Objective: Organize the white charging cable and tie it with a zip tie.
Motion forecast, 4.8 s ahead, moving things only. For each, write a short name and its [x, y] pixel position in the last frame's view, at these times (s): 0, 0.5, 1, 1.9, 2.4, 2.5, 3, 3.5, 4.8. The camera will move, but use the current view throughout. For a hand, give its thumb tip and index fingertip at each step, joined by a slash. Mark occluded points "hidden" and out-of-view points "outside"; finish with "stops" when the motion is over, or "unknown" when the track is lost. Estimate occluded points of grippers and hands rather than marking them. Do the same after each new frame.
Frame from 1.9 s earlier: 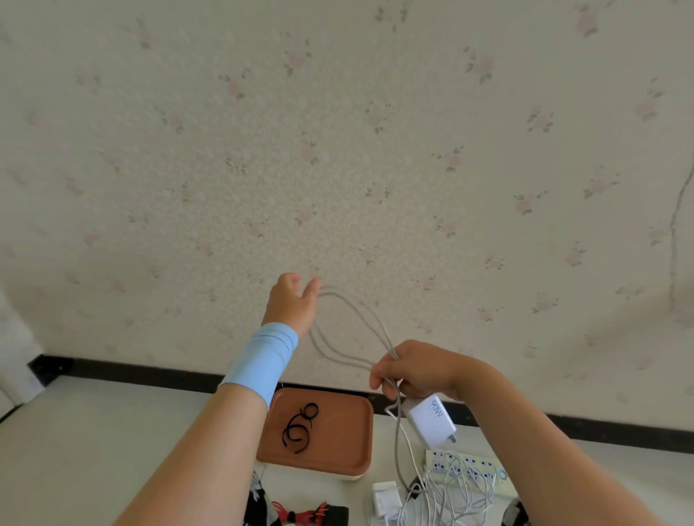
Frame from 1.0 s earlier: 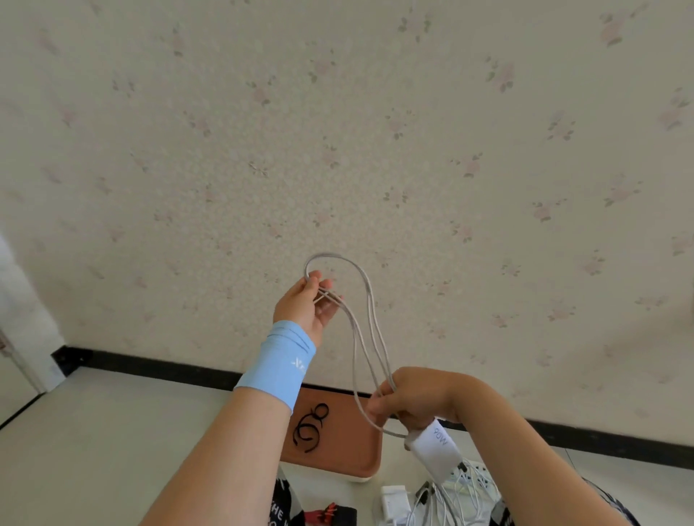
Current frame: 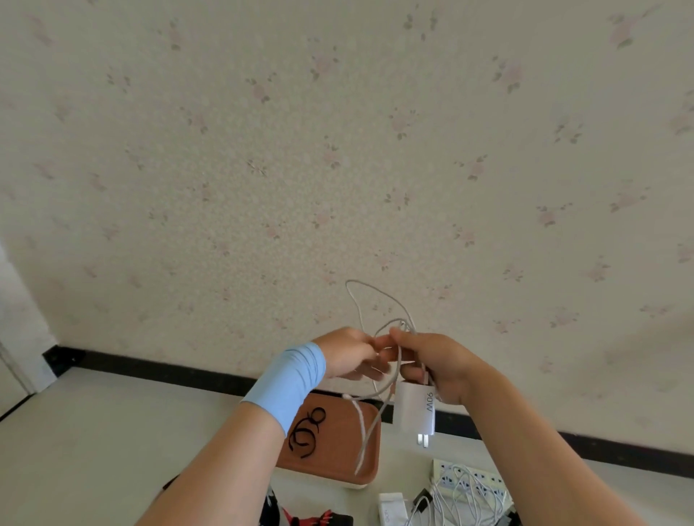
white charging cable with adapter: [393, 367] [390, 375] [374, 350] [362, 370] [391, 394] [395, 399] [374, 398] [381, 390] [373, 391]
left hand: [377, 355]/[384, 359] [367, 320]/[386, 329] [288, 309]/[301, 303] [287, 295]/[308, 289] [324, 309]/[320, 280] [350, 323]/[375, 312] [359, 391]/[348, 399] [341, 342]/[377, 318] [387, 381]/[412, 346]
right hand: [390, 332]/[375, 351] [373, 340]/[370, 359] [435, 304]/[414, 331] [369, 400]/[377, 418] [380, 388]/[376, 407] [379, 383]/[383, 403] [399, 340]/[403, 363] [382, 366]/[386, 388] [386, 373]/[398, 375]

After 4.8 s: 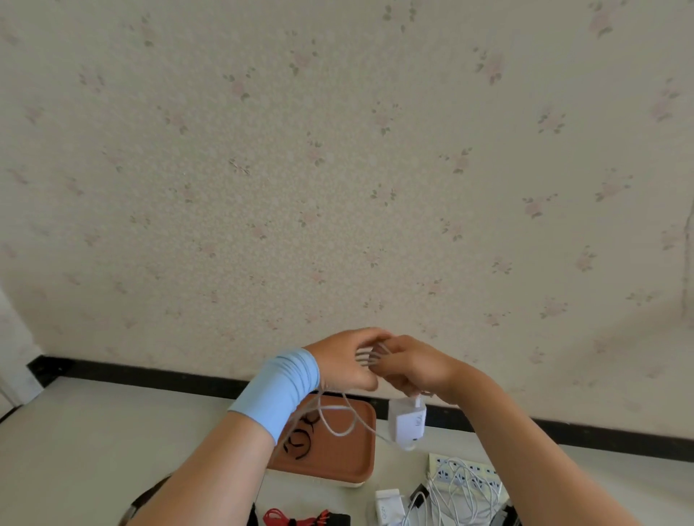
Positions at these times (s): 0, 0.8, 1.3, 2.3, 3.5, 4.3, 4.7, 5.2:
white charging cable with adapter: [363, 390] [376, 369] [375, 355] [370, 364] [375, 361] [364, 355] [360, 351] [381, 363]
left hand: [377, 379]/[402, 343] [353, 321]/[358, 335] [346, 307]/[346, 317] [335, 293]/[337, 310] [344, 301]/[350, 305] [341, 288]/[345, 308] [319, 277]/[316, 306] [306, 286]/[312, 271]
right hand: [376, 371]/[387, 374] [355, 356]/[358, 357] [370, 361]/[410, 365] [356, 370]/[359, 373] [349, 355]/[360, 385] [325, 376]/[322, 387] [328, 382]/[355, 402] [360, 389]/[364, 397]

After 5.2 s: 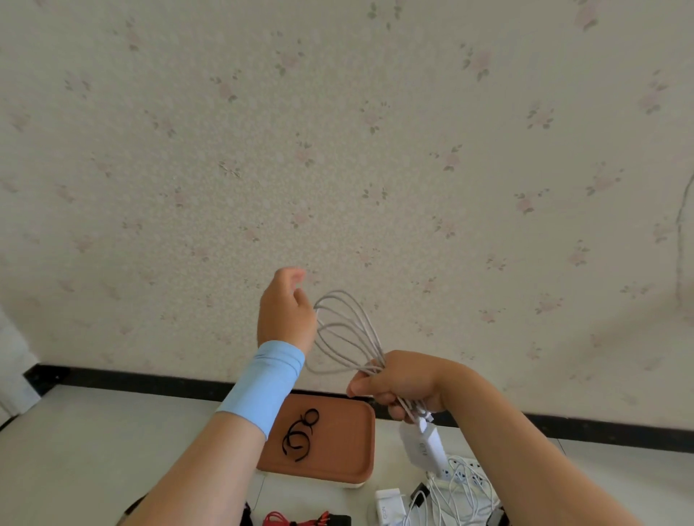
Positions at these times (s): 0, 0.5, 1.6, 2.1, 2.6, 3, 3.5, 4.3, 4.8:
white charging cable with adapter: [374, 363] [371, 369] [369, 330] [366, 310] [377, 327] [379, 347] [368, 345] [356, 346] [361, 334]
left hand: [297, 288]/[303, 272] [362, 386]/[366, 375] [367, 344]/[358, 352] [357, 295]/[353, 312] [357, 298]/[371, 313] [381, 326]/[378, 323] [384, 313]/[374, 317] [378, 300]/[373, 290] [395, 331]/[390, 338]
right hand: [353, 391]/[358, 398] [371, 387]/[380, 390] [378, 329]/[380, 349] [370, 328]/[375, 343] [340, 344]/[345, 346] [374, 376]/[375, 373] [355, 380]/[360, 369] [340, 375]/[348, 386] [340, 367]/[343, 365]

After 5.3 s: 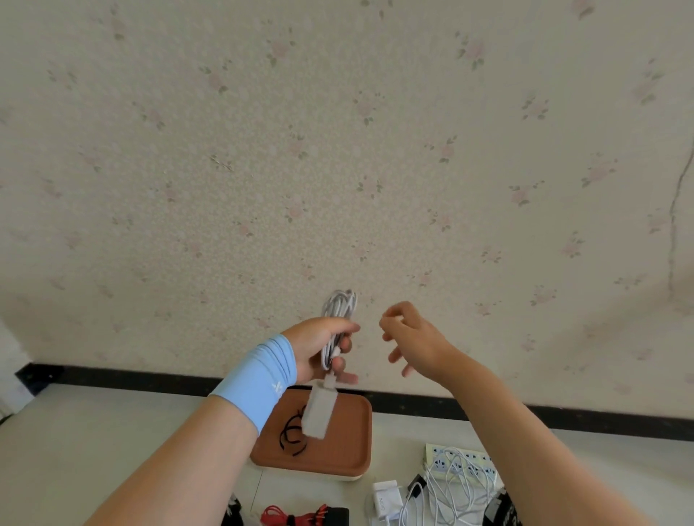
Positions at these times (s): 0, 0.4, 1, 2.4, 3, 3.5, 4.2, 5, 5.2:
white charging cable with adapter: [334, 342] [362, 360] [371, 351] [273, 373] [280, 399] [269, 397] [287, 359] [380, 345] [388, 332]
black cable tie strap: [288, 426] [288, 426] [288, 426] [288, 426] [288, 426] [289, 428] [319, 371] [399, 306] [406, 292]
left hand: [360, 331]/[354, 336] [392, 378]/[392, 374] [396, 377]/[385, 379] [287, 381]/[280, 381] [282, 407]/[283, 406] [278, 397]/[280, 408] [301, 364]/[300, 372] [402, 361]/[400, 372] [410, 350]/[402, 353]
right hand: [381, 318]/[381, 317] [353, 313]/[362, 332] [376, 319]/[374, 332] [318, 378]/[308, 378] [322, 417]/[310, 410] [300, 424]/[295, 417] [311, 370]/[311, 377] [369, 310]/[394, 333] [387, 304]/[408, 317]

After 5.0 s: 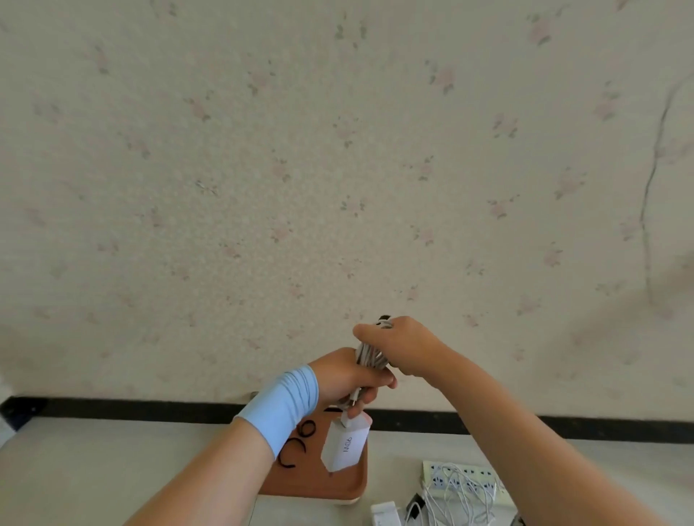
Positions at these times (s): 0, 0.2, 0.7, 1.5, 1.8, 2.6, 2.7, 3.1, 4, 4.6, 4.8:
white charging cable with adapter: [367, 363] [375, 349] [372, 332] [363, 326] [367, 325] [368, 322] [363, 316] [371, 335] [373, 352] [378, 360] [377, 372]
black cable tie strap: [384, 323] [390, 309] [410, 280] [362, 308] [369, 325] [373, 324] [370, 321] [366, 336] [363, 349] [372, 353] [370, 361]
left hand: [389, 378]/[388, 390] [397, 367]/[390, 370] [392, 332]/[387, 349] [380, 330]/[380, 342] [379, 341]/[375, 350] [350, 299]/[371, 334] [347, 295]/[370, 326] [358, 307]/[378, 345] [364, 316]/[354, 350] [379, 326]/[369, 351] [374, 334]/[355, 360]
right hand: [355, 329]/[380, 350] [373, 321]/[393, 333] [386, 275]/[391, 295] [364, 320]/[361, 324] [360, 328]/[373, 345] [373, 322]/[380, 344] [376, 323]/[384, 348] [377, 334]/[376, 336] [375, 330]/[368, 332] [376, 332]/[396, 322] [372, 348]/[377, 345]

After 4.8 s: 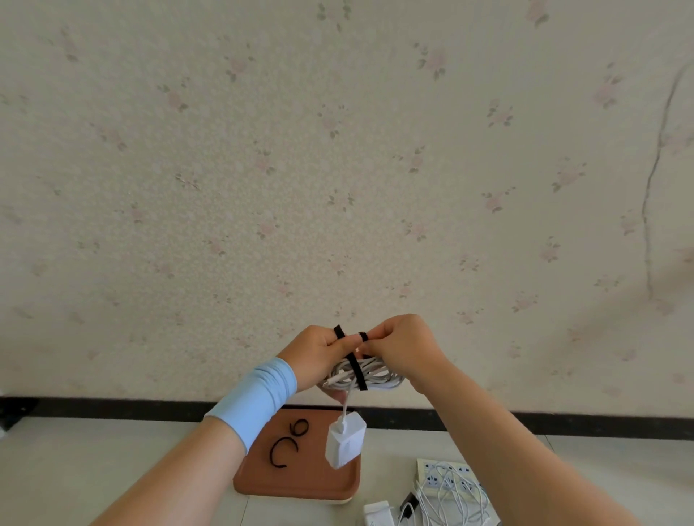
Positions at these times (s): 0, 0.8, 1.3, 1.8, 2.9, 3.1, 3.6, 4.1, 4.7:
white charging cable with adapter: [363, 374] [321, 373] [322, 359] [334, 360] [338, 360] [336, 364] [335, 360] [336, 337] [329, 338]
black cable tie strap: [356, 363] [329, 359] [324, 350] [336, 355] [345, 351] [345, 357] [342, 355] [341, 334] [335, 331]
left hand: [360, 334]/[340, 362] [329, 352]/[331, 370] [318, 326]/[322, 358] [333, 325]/[329, 358] [346, 338]/[348, 343] [347, 346]/[345, 353] [342, 340]/[346, 344] [331, 319]/[341, 338] [331, 321]/[340, 340]
right hand: [359, 349]/[363, 346] [330, 357]/[327, 357] [330, 357]/[319, 350] [338, 373]/[333, 348] [347, 367]/[360, 356] [347, 368]/[358, 357] [342, 372]/[352, 348] [360, 326]/[359, 293] [340, 336]/[338, 334]

